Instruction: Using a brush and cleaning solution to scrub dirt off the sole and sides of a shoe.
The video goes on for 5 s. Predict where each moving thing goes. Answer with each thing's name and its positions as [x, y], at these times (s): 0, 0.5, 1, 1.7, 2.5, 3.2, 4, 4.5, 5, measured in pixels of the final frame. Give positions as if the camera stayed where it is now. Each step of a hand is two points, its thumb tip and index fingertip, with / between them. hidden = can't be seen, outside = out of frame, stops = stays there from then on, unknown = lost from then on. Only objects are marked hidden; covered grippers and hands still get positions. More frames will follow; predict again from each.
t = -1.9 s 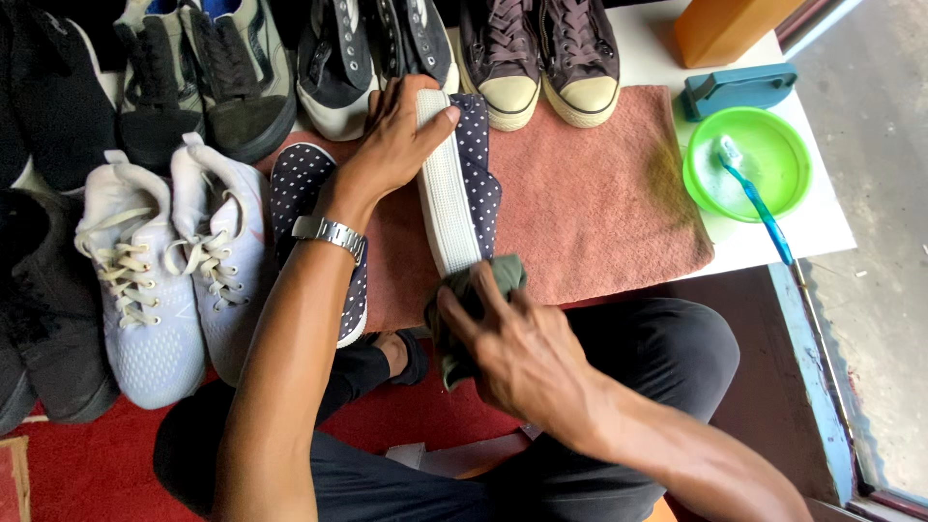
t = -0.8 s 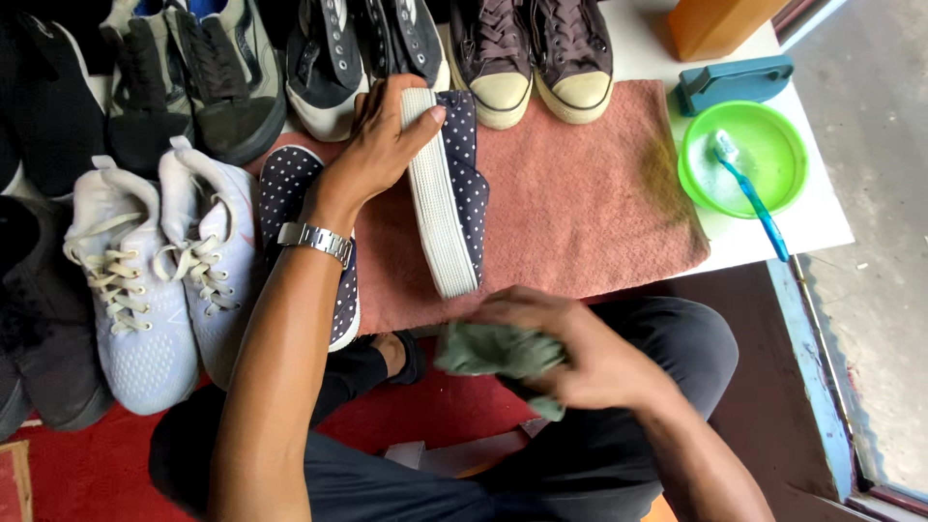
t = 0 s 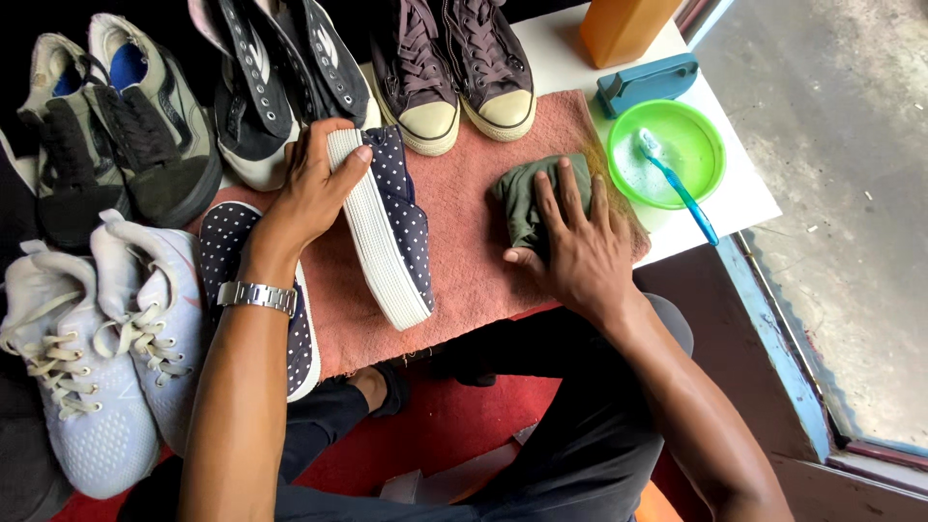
blue toothbrush: [679, 186] [668, 171] [694, 161] [698, 181] [403, 232] [400, 253] [397, 210] [401, 224] [397, 224]
right hand: [504, 250]/[539, 175] [664, 179]/[707, 181] [709, 189]/[724, 186] [717, 219]/[730, 206] [409, 221]/[444, 207] [400, 244]/[430, 222] [408, 164]/[426, 182] [399, 203]/[440, 197] [396, 199]/[434, 199]

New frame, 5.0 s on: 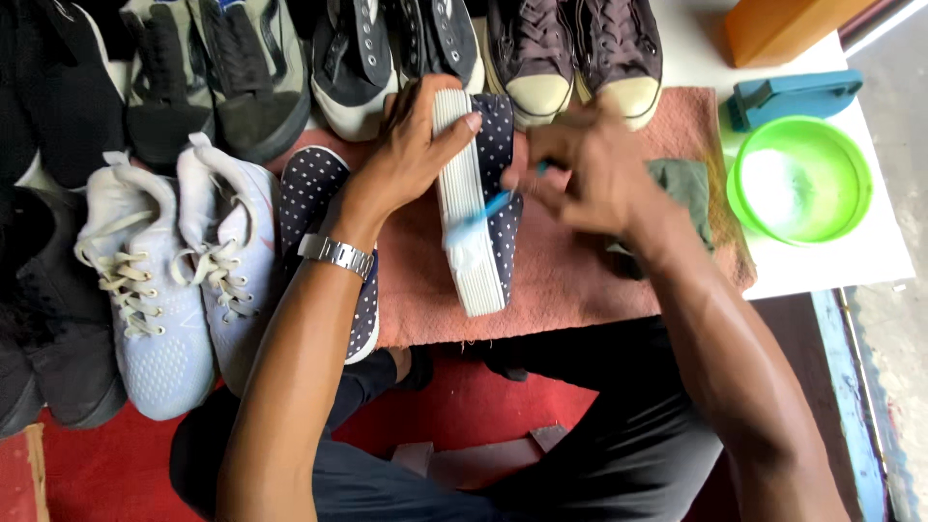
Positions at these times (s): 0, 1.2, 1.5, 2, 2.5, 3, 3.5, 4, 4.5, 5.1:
blue toothbrush: [496, 206] [500, 214] [507, 219] [506, 229] [507, 238] [499, 258] [500, 267] [504, 263] [501, 262] [487, 292]
right hand: [503, 179]/[540, 185] [525, 160]/[553, 183] [533, 163]/[560, 182] [531, 171]/[557, 186] [525, 184]/[551, 196] [514, 202]/[548, 219] [517, 216]/[548, 233] [522, 211]/[556, 231] [515, 208]/[548, 227] [503, 237]/[538, 249]

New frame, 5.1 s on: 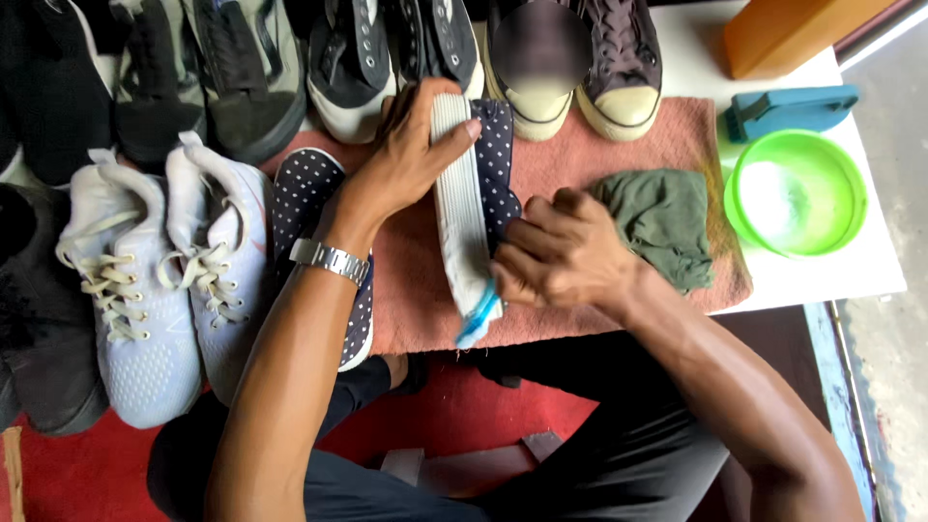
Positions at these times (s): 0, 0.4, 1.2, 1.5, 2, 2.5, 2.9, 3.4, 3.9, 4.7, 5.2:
blue toothbrush: [486, 302] [504, 264] [488, 304] [488, 304] [493, 302] [487, 311] [505, 255] [500, 262] [491, 288] [483, 286] [483, 298]
right hand: [503, 246]/[538, 258] [521, 210]/[553, 232] [524, 221]/[549, 245] [512, 239]/[541, 255] [523, 230]/[551, 251] [518, 237]/[542, 254] [525, 205]/[558, 235] [527, 206]/[557, 238] [513, 236]/[543, 242] [508, 228]/[537, 236] [507, 231]/[537, 237]

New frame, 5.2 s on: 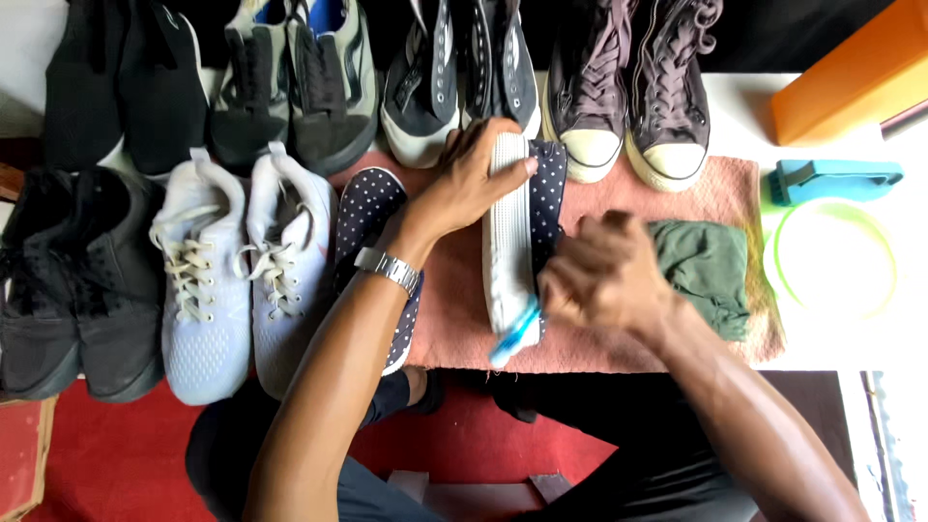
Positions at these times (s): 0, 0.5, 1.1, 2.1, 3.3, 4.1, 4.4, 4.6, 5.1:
blue toothbrush: [522, 323] [523, 320] [545, 261] [529, 268] [530, 255] [538, 248] [537, 250] [547, 228] [547, 227]
right hand: [553, 263]/[579, 272] [550, 262]/[575, 279] [578, 230]/[592, 247] [556, 232]/[577, 248] [566, 214]/[588, 236] [571, 214]/[592, 233] [579, 195]/[600, 217] [583, 188]/[596, 213] [574, 195]/[595, 221]

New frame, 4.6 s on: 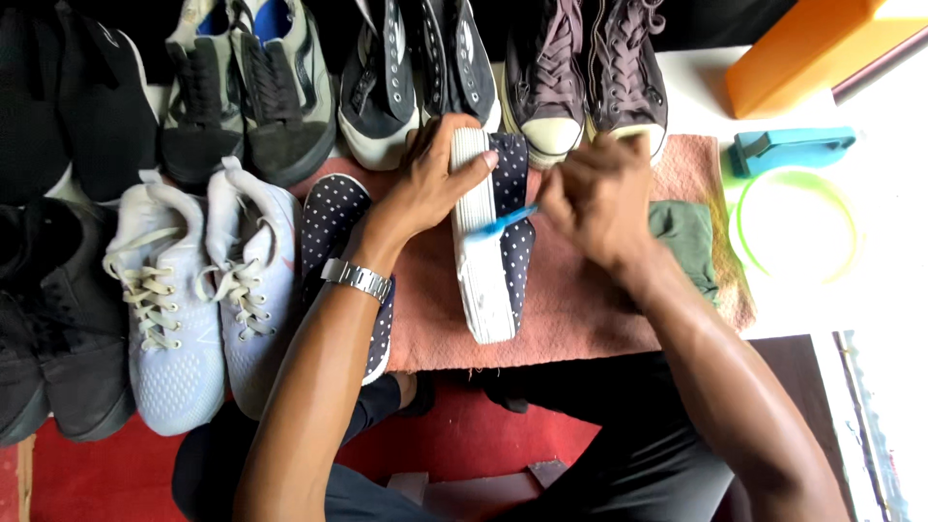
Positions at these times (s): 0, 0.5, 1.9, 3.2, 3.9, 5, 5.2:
blue toothbrush: [515, 218] [514, 216] [490, 245] [508, 222] [513, 230] [518, 207] [518, 214]
right hand: [545, 174]/[563, 198] [537, 182]/[562, 206] [536, 189]/[556, 214] [546, 189]/[564, 215] [545, 203]/[563, 225] [549, 180]/[566, 199] [550, 188]/[567, 207]

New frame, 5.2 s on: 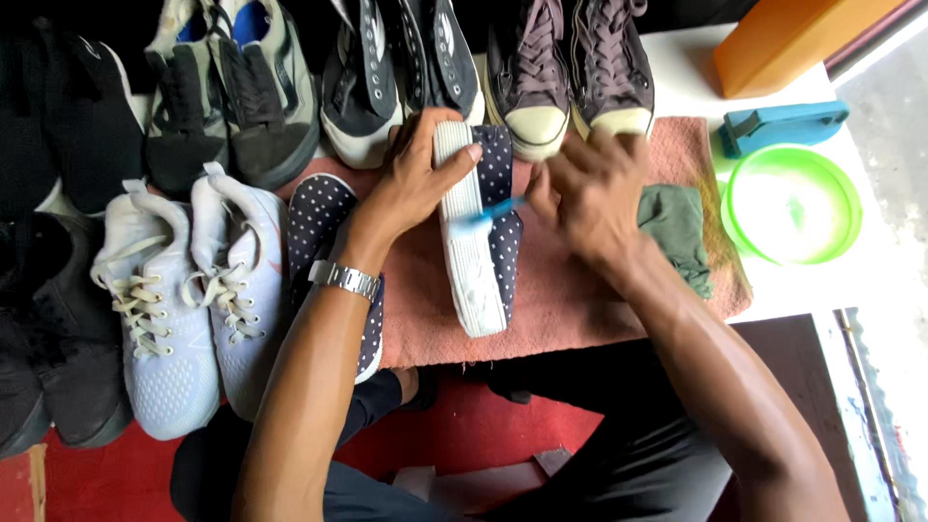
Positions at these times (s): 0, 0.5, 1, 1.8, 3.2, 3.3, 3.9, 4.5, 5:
blue toothbrush: [503, 207] [497, 216] [526, 186] [514, 227] [502, 206] [492, 220] [500, 200] [482, 237] [481, 255]
right hand: [533, 179]/[552, 197] [529, 186]/[547, 204] [559, 166]/[583, 194] [529, 217]/[560, 214] [532, 175]/[555, 198] [527, 175]/[552, 196] [525, 169]/[553, 196] [519, 182]/[546, 209] [515, 190]/[540, 213]

